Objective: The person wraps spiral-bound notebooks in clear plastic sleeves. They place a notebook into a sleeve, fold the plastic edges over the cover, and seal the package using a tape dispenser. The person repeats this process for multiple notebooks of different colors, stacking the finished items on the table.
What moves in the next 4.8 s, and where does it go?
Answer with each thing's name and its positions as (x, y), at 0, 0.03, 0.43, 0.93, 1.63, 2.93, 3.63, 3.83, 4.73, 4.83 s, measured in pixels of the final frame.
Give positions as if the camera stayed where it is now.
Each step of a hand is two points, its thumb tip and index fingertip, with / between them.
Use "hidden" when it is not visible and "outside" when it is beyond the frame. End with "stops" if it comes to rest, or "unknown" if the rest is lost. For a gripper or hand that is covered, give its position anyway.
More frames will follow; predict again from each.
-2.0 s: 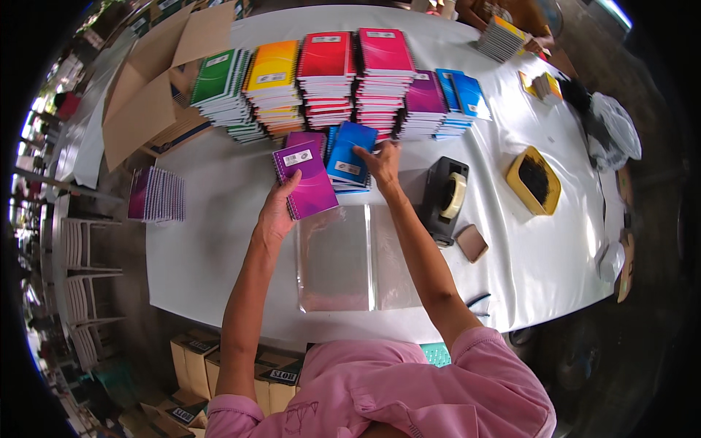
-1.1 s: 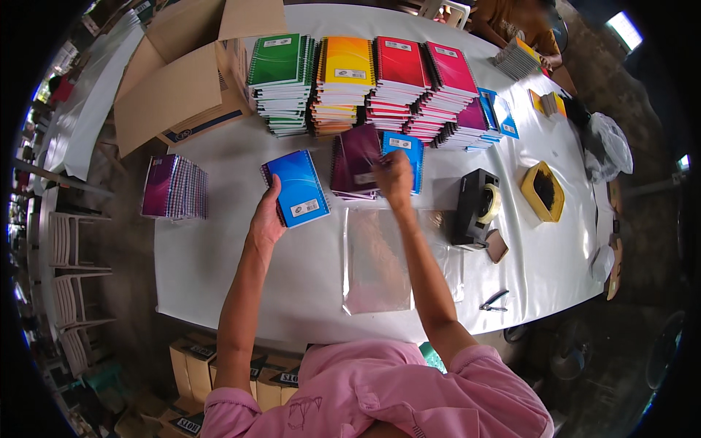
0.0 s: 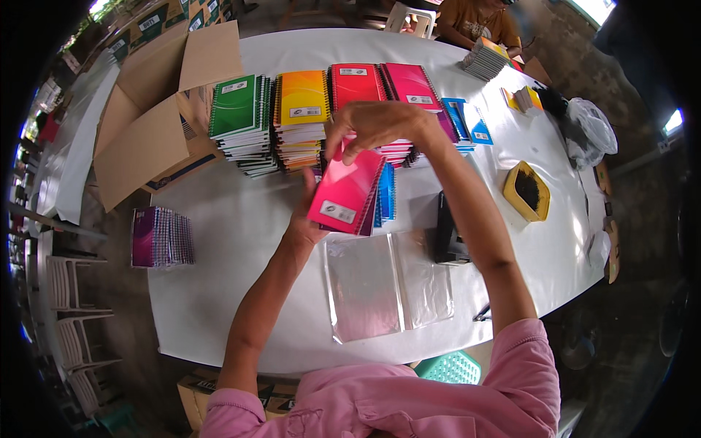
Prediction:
bundle of assorted spiral notebooks: (346, 197) (345, 196) (333, 207) (300, 197) (288, 200) (267, 210) (306, 213) (320, 202) (368, 227) (362, 222)
pink spiral notebook: (347, 188) (345, 189) (333, 206) hidden hidden hidden hidden hidden hidden hidden
red spiral notebook: (358, 84) (358, 84) (359, 88) (297, 196) hidden hidden hidden hidden hidden hidden
yellow spiral notebook: (302, 97) (302, 97) (302, 97) (308, 94) (281, 200) hidden hidden hidden hidden hidden
green spiral notebook: (234, 105) (234, 105) (234, 105) (234, 105) (234, 105) (260, 211) hidden hidden hidden hidden
green spiral notebook: hidden hidden hidden hidden hidden (255, 138) (308, 229) (335, 226) (378, 256) (374, 255)
yellow spiral notebook: hidden hidden hidden hidden (284, 98) (284, 98) (286, 177) (310, 185) (362, 215) (358, 213)
red spiral notebook: hidden hidden hidden (366, 88) (366, 88) (366, 88) (366, 88) (366, 88) (387, 205) (389, 199)
left hand: (309, 164)/(348, 161) (311, 166)/(346, 163) (302, 176)/(321, 174) (277, 186)/(291, 178) (265, 190)/(284, 180) (233, 197)/(251, 185) (263, 188)/(297, 178) (275, 189)/(304, 177) (337, 211)/(356, 202) (330, 212)/(348, 202)
right hand: (351, 156)/(336, 142) (343, 148)/(327, 129) (378, 118)/(366, 95) (321, 123)/(314, 105) (297, 214)/(286, 203) (269, 142)/(281, 137) (324, 197)/(315, 185) (363, 124)/(354, 105) (402, 202)/(412, 198) (408, 182)/(417, 185)

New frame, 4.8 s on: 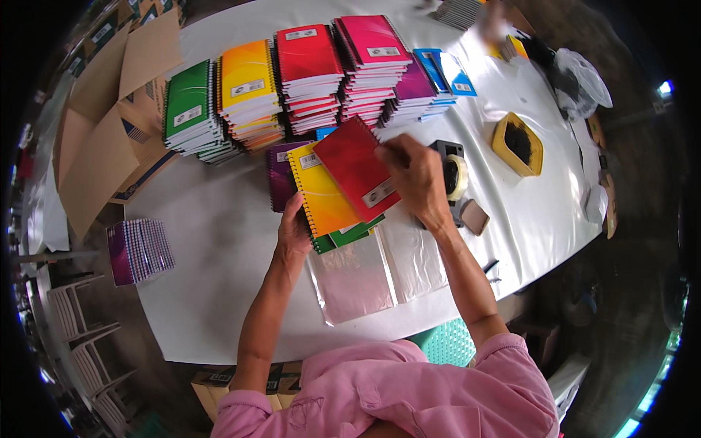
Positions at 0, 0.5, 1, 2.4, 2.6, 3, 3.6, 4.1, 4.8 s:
bundle of assorted spiral notebooks: (332, 197) (299, 193) (339, 209) (372, 255) (374, 250) (376, 246) stops
green spiral notebook: (350, 232) (328, 219) (350, 250) hidden hidden hidden hidden hidden hidden
yellow spiral notebook: (323, 191) (292, 185) (334, 200) hidden hidden hidden hidden hidden hidden
red spiral notebook: (358, 169) (311, 57) (311, 57) hidden hidden hidden hidden hidden hidden
blue spiral notebook: (457, 73) (455, 74) (382, 188) hidden (374, 261) (374, 244) stops
clear plastic sheet: (378, 265) (378, 265) (378, 265) (378, 265) (378, 265) (378, 265) (377, 260) (371, 249) (371, 248)
left hand: (295, 193)/(315, 177) (258, 201)/(283, 178) (316, 212)/(327, 188) (361, 272)/(346, 238) (363, 264)/(351, 242) (367, 247)/(362, 248) (358, 247)/(345, 244) (372, 257)/(353, 239) (371, 256)/(354, 238)
right hand: (376, 148)/(387, 150) (449, 60)/(473, 63) (400, 208)/(412, 182) (376, 272)/(384, 235) (387, 266)/(386, 226) (383, 245)/(393, 234) (421, 234)/(418, 223) (425, 238)/(440, 233) (433, 241)/(443, 240)

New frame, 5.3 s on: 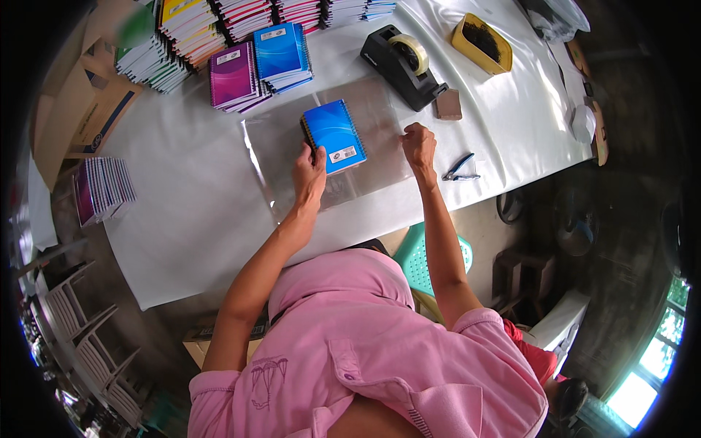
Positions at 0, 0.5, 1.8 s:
left hand: (321, 148)/(308, 140) (319, 150)/(294, 129) (314, 148)/(291, 132)
right hand: (402, 135)/(407, 130) (392, 133)/(391, 128) (396, 147)/(399, 133)

